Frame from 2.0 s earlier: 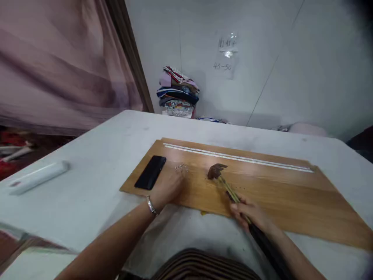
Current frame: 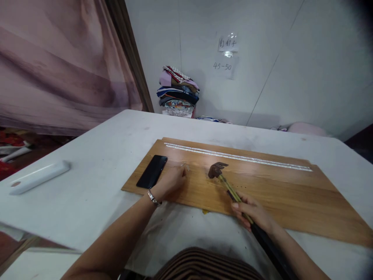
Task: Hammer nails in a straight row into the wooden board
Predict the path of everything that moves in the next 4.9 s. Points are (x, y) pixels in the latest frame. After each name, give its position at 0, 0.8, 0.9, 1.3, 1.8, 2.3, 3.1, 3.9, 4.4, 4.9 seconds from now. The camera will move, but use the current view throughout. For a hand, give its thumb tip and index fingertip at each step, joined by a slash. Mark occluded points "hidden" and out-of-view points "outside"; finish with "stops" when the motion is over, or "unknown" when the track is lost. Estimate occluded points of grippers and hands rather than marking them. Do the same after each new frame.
left hand: (181, 177)/(184, 178) (189, 175)/(190, 176) stops

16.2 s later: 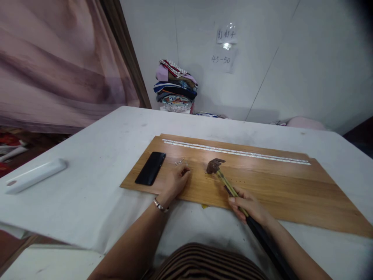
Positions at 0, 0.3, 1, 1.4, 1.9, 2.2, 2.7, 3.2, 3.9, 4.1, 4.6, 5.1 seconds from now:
left hand: (188, 172)/(189, 173) (188, 172)/(189, 174) (188, 172)/(189, 174) (188, 173)/(189, 174) (186, 170)/(189, 170) (184, 167)/(186, 164) (199, 181)/(201, 178) (194, 178)/(195, 172) (200, 188)/(198, 193) (200, 188)/(199, 192) (200, 186)/(198, 192) (220, 182)/(222, 185)

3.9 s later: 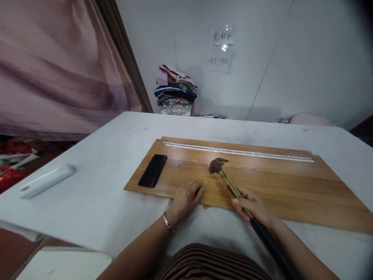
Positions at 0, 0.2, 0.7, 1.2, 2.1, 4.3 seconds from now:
claw hammer with yellow and black handle: (245, 209) (242, 209) (243, 209) (242, 206) (172, 201) (179, 199)
left hand: (202, 189)/(200, 194) (202, 189)/(200, 193) (201, 187)/(200, 192) (220, 182)/(223, 185) (197, 163)/(198, 175) (203, 170)/(202, 181)
right hand: (232, 200)/(225, 193) (228, 200)/(221, 193) (229, 199)/(223, 192) (229, 197)/(226, 193) (205, 221)/(198, 222) (207, 221)/(199, 222)

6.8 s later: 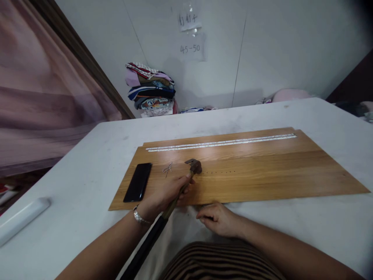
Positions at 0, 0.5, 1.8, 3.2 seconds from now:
claw hammer with yellow and black handle: (169, 208) (169, 208) (169, 208) (239, 183)
left hand: (191, 173)/(193, 183) (191, 172)/(193, 183) (190, 172)/(192, 183) (198, 164)/(196, 164)
right hand: (201, 220)/(194, 223) (202, 221)/(195, 223) (201, 220)/(195, 223) (227, 176)/(221, 167)

